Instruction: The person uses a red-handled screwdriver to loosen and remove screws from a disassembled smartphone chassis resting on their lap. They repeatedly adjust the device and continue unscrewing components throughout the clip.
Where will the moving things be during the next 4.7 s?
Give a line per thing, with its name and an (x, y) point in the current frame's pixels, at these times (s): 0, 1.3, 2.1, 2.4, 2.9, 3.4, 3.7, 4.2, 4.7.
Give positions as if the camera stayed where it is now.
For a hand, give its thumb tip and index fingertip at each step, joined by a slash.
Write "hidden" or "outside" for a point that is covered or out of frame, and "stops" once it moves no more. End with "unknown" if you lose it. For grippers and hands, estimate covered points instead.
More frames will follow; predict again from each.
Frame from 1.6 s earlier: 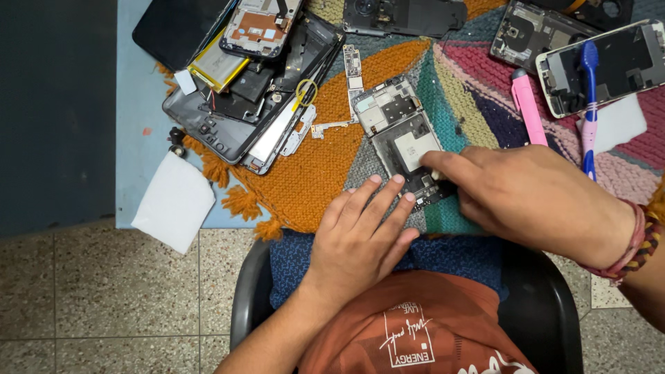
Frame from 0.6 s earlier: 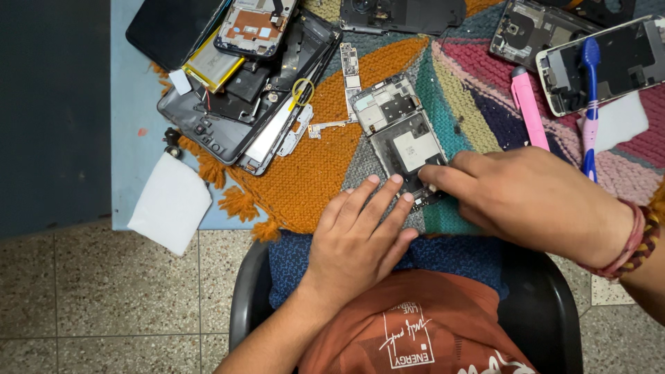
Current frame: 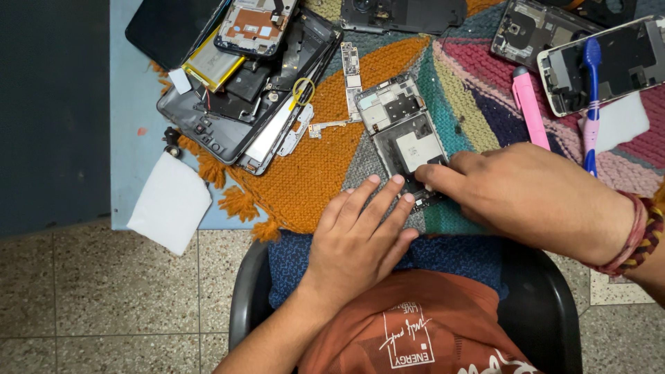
red-handled screwdriver: hidden (492, 190) (482, 196) (481, 209) (473, 201) (478, 199) (473, 202) (473, 203) (467, 203)
left hand: (414, 233)/(409, 195) (413, 232)/(407, 199) (414, 232)/(404, 206) stops
right hand: (466, 203)/(426, 173) (509, 196)/(520, 167) (492, 208)/(504, 179) (490, 230)/(499, 208) (488, 229)/(483, 206) (486, 233)/(465, 187) (496, 229)/(468, 190) (499, 234)/(469, 193) (494, 229)/(475, 200)

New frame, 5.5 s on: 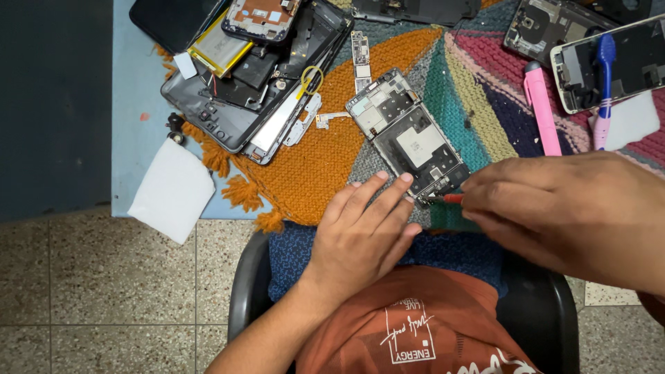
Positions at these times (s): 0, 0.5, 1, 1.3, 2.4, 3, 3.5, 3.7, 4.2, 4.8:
red-handled screwdriver: (455, 198) (457, 199) hidden hidden hidden hidden (518, 181) (572, 178) (523, 188) hidden
left hand: (415, 228)/(408, 202) (416, 229)/(409, 201) (415, 229)/(409, 200) (414, 228)/(408, 199) (415, 229)/(408, 200) (416, 225)/(411, 203) (413, 187)/(410, 174) (408, 185)/(411, 168) (422, 219)/(419, 198) (417, 211)/(417, 194)
right hand: (479, 225)/(465, 199) (473, 220)/(477, 193) (484, 230)/(444, 195) (480, 233)/(437, 190) (478, 232)/(439, 185) (480, 220)/(456, 187) (520, 209)/(509, 169) (561, 177)/(575, 137) (534, 169)/(496, 155) (444, 198)/(437, 177)

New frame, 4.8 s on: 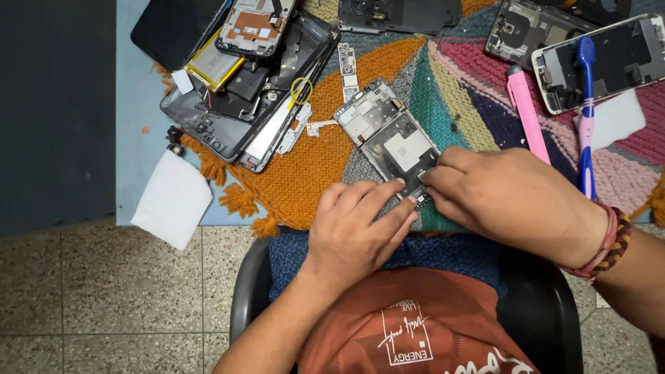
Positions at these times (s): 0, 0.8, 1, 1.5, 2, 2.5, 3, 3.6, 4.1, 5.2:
right hand: (437, 203)/(431, 183) (430, 226)/(440, 190) (425, 225)/(436, 189) (447, 202)/(435, 184) (445, 203)/(434, 185) (451, 199)/(438, 183) (429, 225)/(437, 188) (440, 200)/(441, 183) (436, 210)/(440, 184) (444, 199)/(423, 176)

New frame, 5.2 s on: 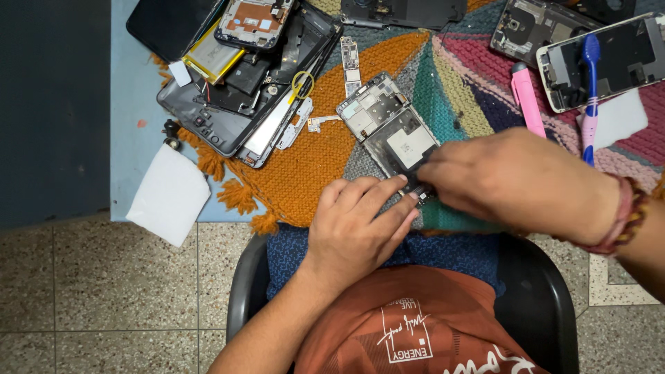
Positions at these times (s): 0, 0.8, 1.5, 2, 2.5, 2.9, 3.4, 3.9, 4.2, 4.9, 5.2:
red-handled screwdriver: hidden (503, 198) (513, 266) (520, 271) (523, 264) (528, 262) (523, 267) (539, 197) hidden hidden hidden
open smartphone chassis with silver plate: (397, 139) (398, 140) (398, 140) (398, 140) (397, 140) (398, 140) (398, 139) (398, 140) (395, 139) (412, 142) (413, 143)
right hand: (446, 196)/(425, 173) (471, 205)/(442, 177) (466, 238)/(447, 186) (479, 224)/(444, 186) (490, 211)/(444, 185) (496, 205)/(448, 184) (493, 214)/(449, 185) (488, 203)/(484, 159) (455, 195)/(446, 160) (449, 219)/(448, 183) (447, 216)/(452, 188)

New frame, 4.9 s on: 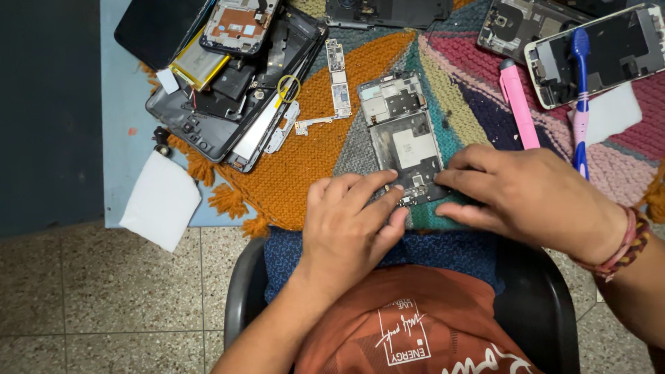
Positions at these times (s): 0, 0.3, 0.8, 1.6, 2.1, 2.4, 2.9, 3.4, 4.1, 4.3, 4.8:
red-handled screwdriver: hidden hidden hidden hidden (538, 205) (516, 271) (500, 277) (497, 273) (483, 211) (479, 211) (480, 204)
right hand: (442, 217)/(442, 180) (440, 214)/(445, 185) (428, 222)/(434, 192) (429, 215)/(425, 189) (476, 210)/(482, 152) (491, 229)/(460, 194) (486, 233)/(457, 202) (479, 230)/(456, 203) (447, 215)/(440, 185) stops

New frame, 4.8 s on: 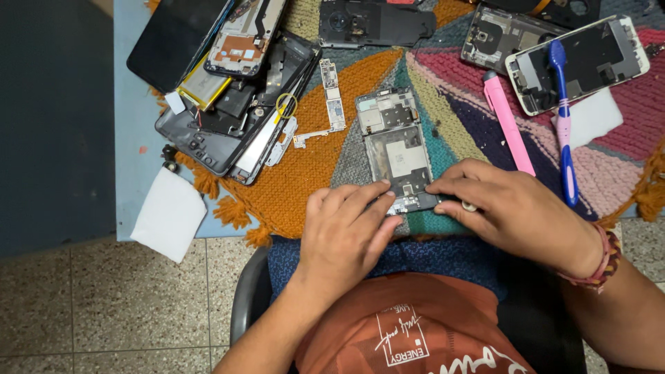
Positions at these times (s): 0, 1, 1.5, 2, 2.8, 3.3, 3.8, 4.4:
red-handled screwdriver: (470, 206) (448, 192) (442, 189) (433, 193) (452, 197) (462, 210) (465, 207) (486, 240)
small black speaker and circuit module: (415, 204) (408, 204) (404, 204) (402, 206) (415, 207) (414, 207) (414, 211) (437, 240)
left hand: (397, 222)/(390, 195) (397, 222)/(390, 196) (397, 221)/(391, 197) (396, 220)/(389, 197) (393, 222)/(390, 200) (393, 220)/(390, 192) (394, 229)/(377, 170) (411, 269)/(409, 239)
right hand: (442, 216)/(431, 190) (417, 198)/(433, 191) (412, 204)/(430, 189) (407, 202)/(415, 193) (423, 234)/(413, 190) (431, 231)/(433, 200) (434, 230)/(439, 202) (451, 254)/(451, 230)

